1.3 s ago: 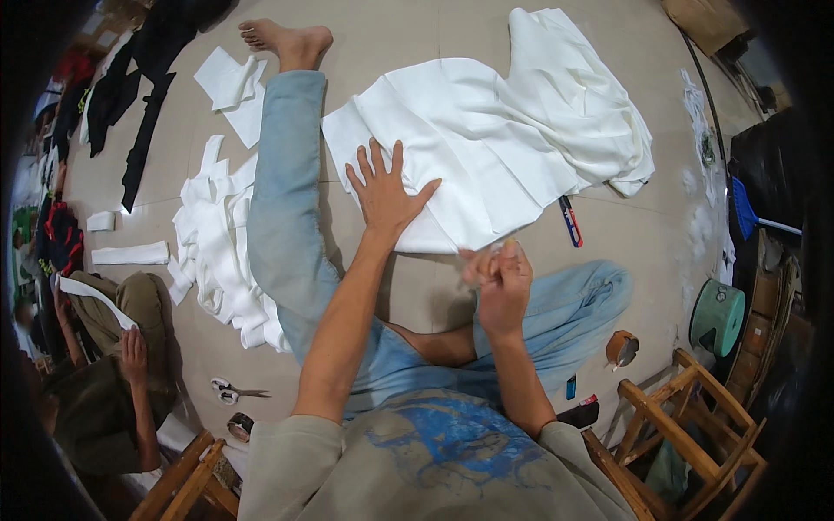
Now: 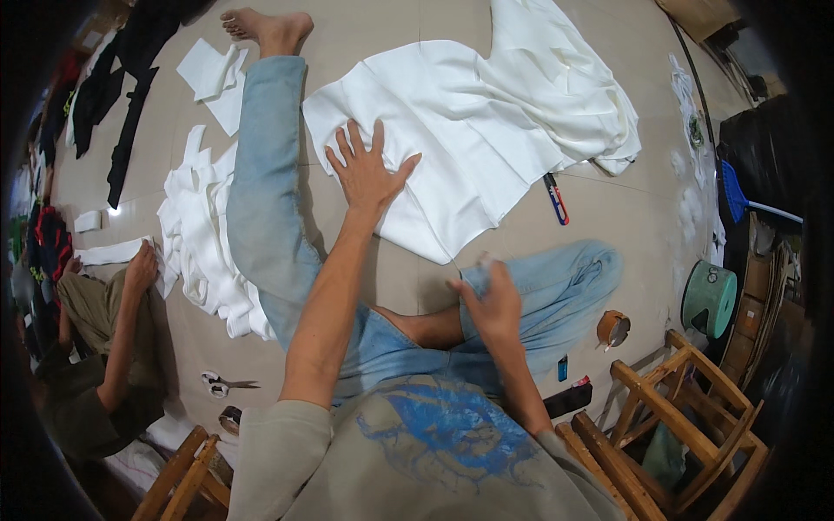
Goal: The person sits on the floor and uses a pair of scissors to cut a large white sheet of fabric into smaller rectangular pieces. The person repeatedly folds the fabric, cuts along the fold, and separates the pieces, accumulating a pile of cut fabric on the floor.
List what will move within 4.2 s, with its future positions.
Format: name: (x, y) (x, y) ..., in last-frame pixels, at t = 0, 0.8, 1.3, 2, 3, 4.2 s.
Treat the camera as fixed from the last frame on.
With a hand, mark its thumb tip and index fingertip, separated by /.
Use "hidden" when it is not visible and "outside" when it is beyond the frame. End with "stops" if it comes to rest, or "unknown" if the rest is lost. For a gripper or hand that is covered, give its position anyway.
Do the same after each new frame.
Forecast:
small thread snips: (485, 263) hidden hidden hidden hidden (479, 239)
left hand: (416, 160)/(376, 121) (418, 158)/(379, 123) (415, 156)/(378, 122) (332, 80)/(326, 81) (330, 78)/(322, 92) (414, 174)/(377, 136)
right hand: (468, 281)/(483, 284) (506, 274)/(498, 296) (505, 317)/(502, 332) (441, 274)/(450, 279) (445, 260)/(454, 265) (459, 238)/(476, 240)

